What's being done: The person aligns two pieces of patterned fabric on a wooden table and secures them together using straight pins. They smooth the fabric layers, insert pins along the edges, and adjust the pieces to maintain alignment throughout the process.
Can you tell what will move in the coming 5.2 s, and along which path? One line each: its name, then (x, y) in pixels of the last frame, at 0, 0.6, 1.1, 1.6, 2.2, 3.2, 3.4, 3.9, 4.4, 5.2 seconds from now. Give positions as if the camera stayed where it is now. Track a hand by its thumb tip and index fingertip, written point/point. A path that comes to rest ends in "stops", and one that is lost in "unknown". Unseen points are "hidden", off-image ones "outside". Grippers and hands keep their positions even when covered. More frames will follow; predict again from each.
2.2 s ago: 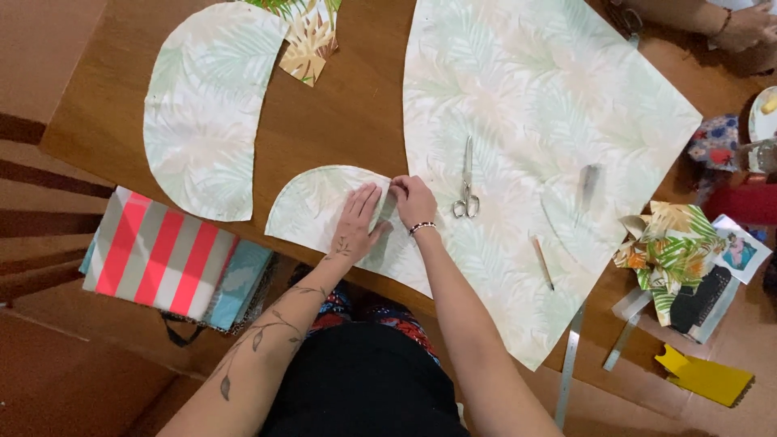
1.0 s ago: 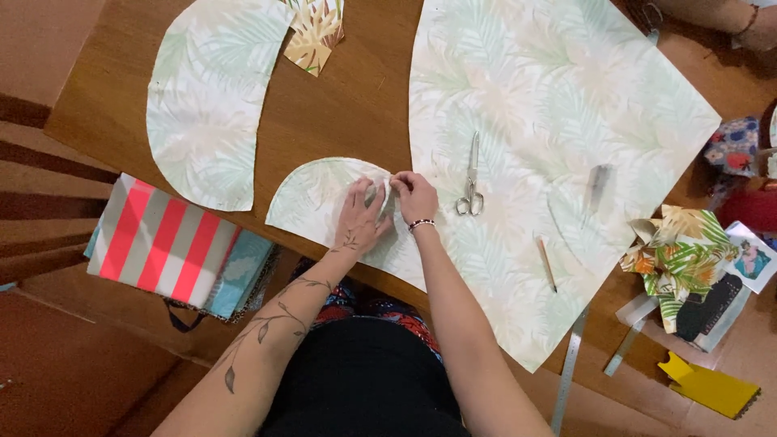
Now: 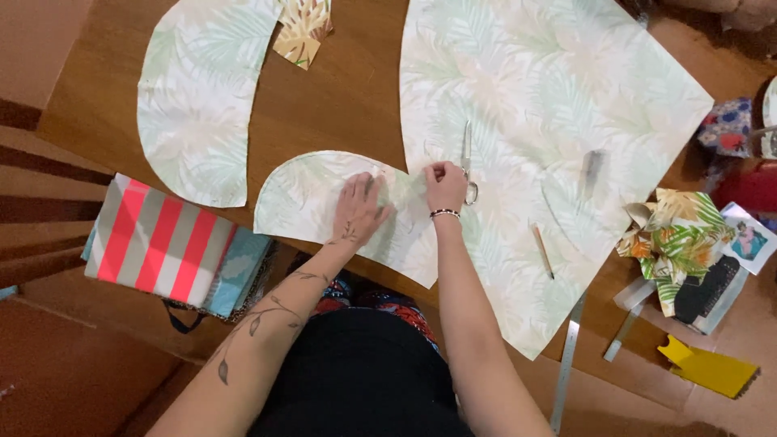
left hand: (389, 205)/(380, 178) (384, 172)/(369, 172) (419, 205)/(419, 165) (414, 209)/(419, 165) (363, 225)/(367, 218) (342, 259)/(346, 247) (341, 260)/(346, 248) (344, 261)/(349, 247) (344, 265)/(349, 252) (369, 254)/(391, 230)
right hand: (425, 167)/(431, 172) (433, 168)/(439, 170) (428, 166)/(436, 169) (428, 176)/(438, 171) (416, 196)/(416, 192) (362, 255)/(363, 251) (362, 255)/(363, 251) (360, 249)/(361, 248) (353, 247)/(367, 241) (374, 95)/(376, 79)

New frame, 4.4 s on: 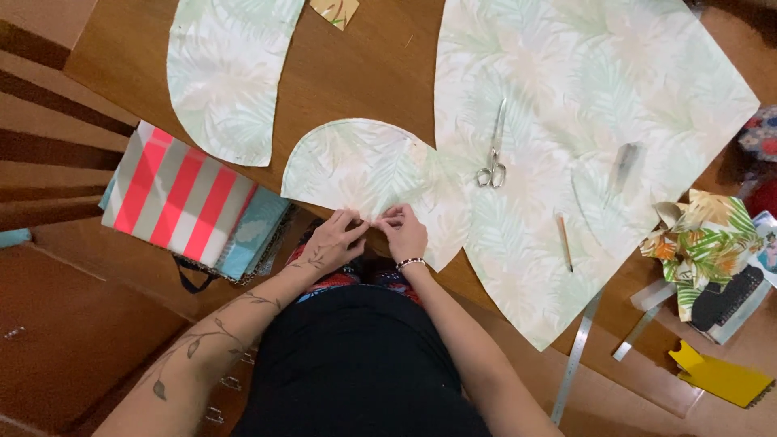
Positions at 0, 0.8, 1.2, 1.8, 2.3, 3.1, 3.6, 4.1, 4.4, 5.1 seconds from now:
curved pale leaf-print fabric piece: (375, 177) (363, 177) (353, 167) (340, 143) (338, 139) (336, 140) (340, 140) (339, 141) (339, 140) (366, 164)
left hand: (363, 237)/(369, 224) (388, 228)/(414, 205) (375, 209)/(393, 183) (426, 169)/(425, 162) (425, 171)/(431, 147) (425, 176)/(433, 157) (427, 171)/(433, 155) (426, 171)/(433, 156) (427, 172)/(435, 145) (440, 171)/(450, 150)
right hand: (372, 220)/(387, 216) (408, 65)/(412, 48) (410, 50)/(417, 49) (436, 164)/(438, 163) (426, 174)/(428, 176) (429, 172)/(430, 173) (433, 172)/(433, 174) (431, 163)/(439, 170) (431, 180)/(445, 176) (471, 155)/(482, 156)

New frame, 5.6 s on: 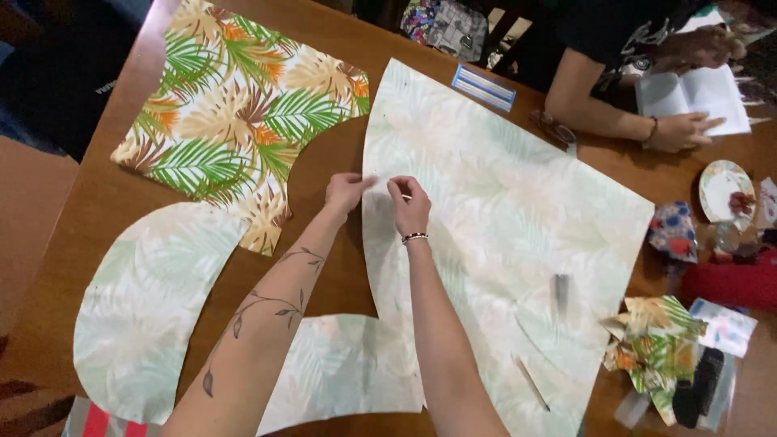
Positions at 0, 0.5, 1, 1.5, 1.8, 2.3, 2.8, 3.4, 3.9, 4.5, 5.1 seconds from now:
curved pale leaf-print fabric piece: (340, 369) (340, 369) (340, 369) (314, 366) (318, 359) (349, 338) (333, 345) (327, 350) (323, 353) stops
left hand: (379, 178)/(363, 177) (373, 184)/(369, 187) (367, 191)/(357, 176) (300, 385)/(303, 366) (319, 403)/(320, 377) (318, 365)/(324, 344) (356, 426)/(360, 376) outside/(345, 414) (328, 314)/(322, 297) (326, 316)/(309, 291) (330, 317)/(315, 292)
right hand: (388, 181)/(390, 182) (383, 174)/(384, 175) (397, 176)/(398, 180) (408, 280)/(411, 281) (388, 342)/(390, 340) (395, 401)/(401, 397) (376, 387)/(378, 386) (321, 304)/(324, 305) (335, 287)/(338, 286) stops

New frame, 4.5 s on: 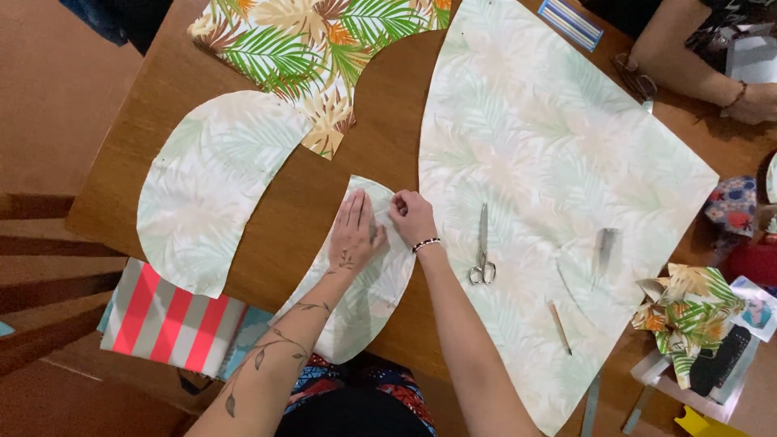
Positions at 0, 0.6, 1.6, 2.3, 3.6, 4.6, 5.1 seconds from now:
curved pale leaf-print fabric piece: (362, 272) (362, 272) (358, 273) (359, 271) (222, 184) (230, 184) (262, 200)
curved pale leaf-print fabric piece: (209, 185) (209, 185) (209, 185) (209, 185) (209, 185) (221, 185) (255, 202)
left hand: (380, 226)/(368, 197) (384, 227)/(374, 199) (391, 235)/(378, 204) (388, 228)/(363, 190) (168, 270)/(167, 269) (134, 261)/(133, 264) (170, 250)/(166, 249)
right hand: (391, 206)/(393, 204) (392, 205)/(392, 202) (382, 201)/(383, 199) (388, 217)/(400, 210) (260, 103)/(261, 86) (286, 122)/(299, 120) (327, 171)/(338, 153)

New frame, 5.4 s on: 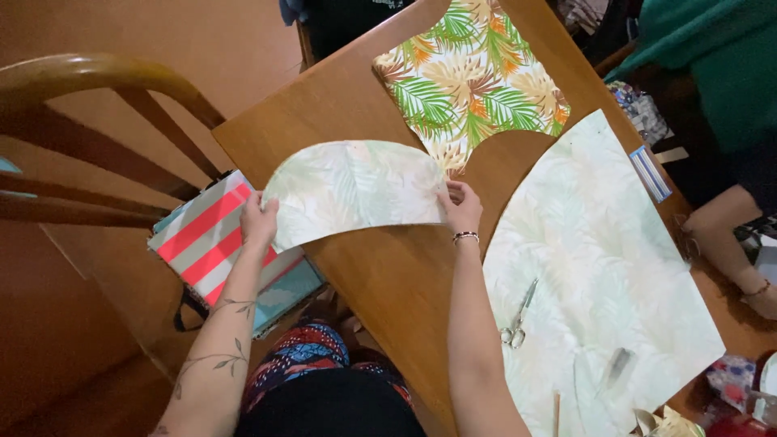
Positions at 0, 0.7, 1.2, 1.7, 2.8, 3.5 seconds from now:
curved pale leaf-print fabric piece: (354, 188) (418, 140) (455, 88) (439, 67) (453, 80) (453, 80)
curved pale leaf-print fabric piece: (354, 188) (419, 138) (457, 87) (441, 66) (453, 80) (453, 80)
large fan-shaped pale fabric panel: (595, 285) (595, 285) (595, 285) (595, 285) (606, 314) (566, 312)
metal scissors: (517, 320) (517, 320) (517, 320) (517, 320) (539, 370) (509, 380)
left hand: (273, 201)/(270, 197) (338, 172)/(334, 165) (411, 120)/(397, 116) (396, 98)/(378, 94) (473, 279)/(467, 270) (498, 333)/(486, 321)
right hand: (436, 193)/(445, 183) (517, 124)/(523, 118) (449, 237)/(453, 231) (451, 272)/(451, 268) (529, 376)/(536, 375) (569, 386)/(571, 391)

